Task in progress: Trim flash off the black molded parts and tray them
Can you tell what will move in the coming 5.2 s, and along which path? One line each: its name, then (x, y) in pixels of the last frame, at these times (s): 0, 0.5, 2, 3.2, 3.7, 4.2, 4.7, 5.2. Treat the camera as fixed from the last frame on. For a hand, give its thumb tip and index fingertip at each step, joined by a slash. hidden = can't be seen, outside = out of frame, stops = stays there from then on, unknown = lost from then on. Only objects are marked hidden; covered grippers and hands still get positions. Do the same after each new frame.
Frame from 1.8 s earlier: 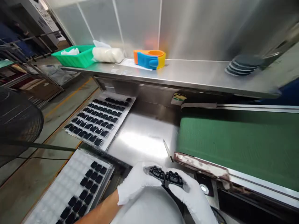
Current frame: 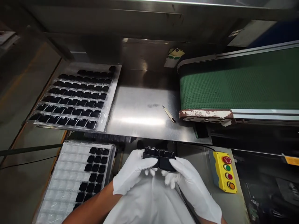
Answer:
black molded plastic part: (151, 157) (143, 148) (145, 161) (136, 165) (134, 141) (142, 125) (141, 138) (138, 154)
black molded plastic part: (167, 161) (164, 142) (150, 122) (150, 122) (150, 122) (150, 123) (148, 136) (144, 155)
slim trimming knife: (169, 114) (169, 114) (176, 154) (146, 164) (169, 126) stops
left hand: (158, 160)/(155, 169) (152, 153)/(150, 150) (159, 191)/(156, 151) (153, 188)/(147, 162) (133, 137)/(139, 137) (144, 129)/(143, 118) (145, 142)/(145, 133) (146, 159)/(147, 157)
right hand: (168, 158)/(162, 167) (160, 144)/(160, 142) (173, 156)/(167, 152) (157, 164)/(147, 161) (169, 126)/(167, 126) (151, 127)/(152, 122) (151, 135)/(150, 137) (154, 152)/(156, 161)

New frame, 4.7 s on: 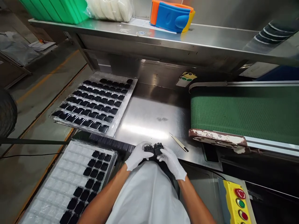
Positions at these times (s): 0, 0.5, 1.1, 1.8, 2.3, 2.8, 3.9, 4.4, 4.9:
black molded plastic part: (149, 150) (148, 166) (149, 180) (149, 178) (150, 175) (149, 167) (151, 165) (153, 161) (196, 186)
black molded plastic part: (158, 149) (161, 168) (162, 185) (165, 184) (165, 180) (160, 170) (165, 169) (169, 164) (220, 208)
left hand: (153, 155)/(153, 145) (157, 174)/(157, 171) (156, 180)/(158, 173) (152, 182)/(153, 173) (152, 177)/(157, 169) (153, 164)/(153, 168) (155, 161)/(157, 171) (162, 167)/(161, 162) (203, 202)/(197, 190)
right hand: (159, 149)/(158, 150) (165, 167)/(166, 177) (162, 187)/(160, 173) (164, 190)/(162, 173) (165, 185)/(161, 171) (167, 168)/(164, 174) (167, 169)/(160, 173) (162, 168)/(163, 167) (198, 198)/(202, 193)

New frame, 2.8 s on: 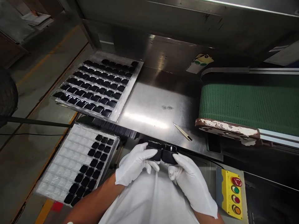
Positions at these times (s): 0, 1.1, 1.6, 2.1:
black molded plastic part: (154, 152) (156, 150) (158, 146) (198, 172)
black molded plastic part: (170, 155) (174, 154) (176, 150) (222, 193)
left hand: (158, 149)/(158, 153) (161, 146)/(162, 156) (167, 152)/(165, 148) (204, 187)/(198, 176)
right hand: (173, 154)/(169, 159) (173, 154)/(164, 158) (167, 153)/(167, 153) (199, 182)/(203, 179)

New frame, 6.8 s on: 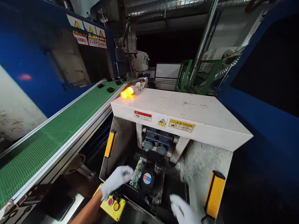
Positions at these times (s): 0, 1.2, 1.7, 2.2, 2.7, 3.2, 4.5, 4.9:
black molded plastic part: (145, 155) (146, 154) (148, 152) (77, 222) outside outside stops
black molded plastic part: (160, 164) (161, 161) (122, 189) outside outside outside stops
right hand: (169, 193)/(168, 185) (155, 163)/(154, 161) unknown

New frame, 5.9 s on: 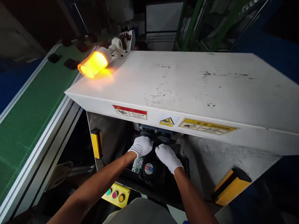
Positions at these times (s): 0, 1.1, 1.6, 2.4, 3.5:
left hand: (153, 142)/(148, 145) outside outside outside outside
right hand: (158, 148)/(157, 153) (109, 203)/(108, 200) outside outside outside

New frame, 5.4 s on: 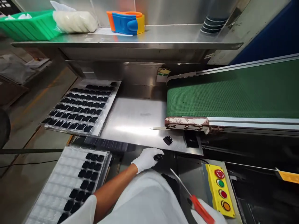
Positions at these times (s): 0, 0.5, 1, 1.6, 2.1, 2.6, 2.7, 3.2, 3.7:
black molded plastic part: (158, 157) (144, 158) (150, 155) (148, 155) (152, 154) (174, 161) (177, 162) (176, 164) (175, 186)
orange-handled screwdriver: hidden (164, 173) (167, 172) (166, 173) (173, 183) hidden hidden hidden hidden
left hand: (156, 160)/(164, 156) (140, 159)/(147, 154) (148, 157)/(154, 155) (154, 160)/(152, 156) (152, 149)/(153, 151) (177, 163)/(184, 165) (179, 164)/(188, 169) (183, 170)/(183, 166) (178, 179)/(182, 174)

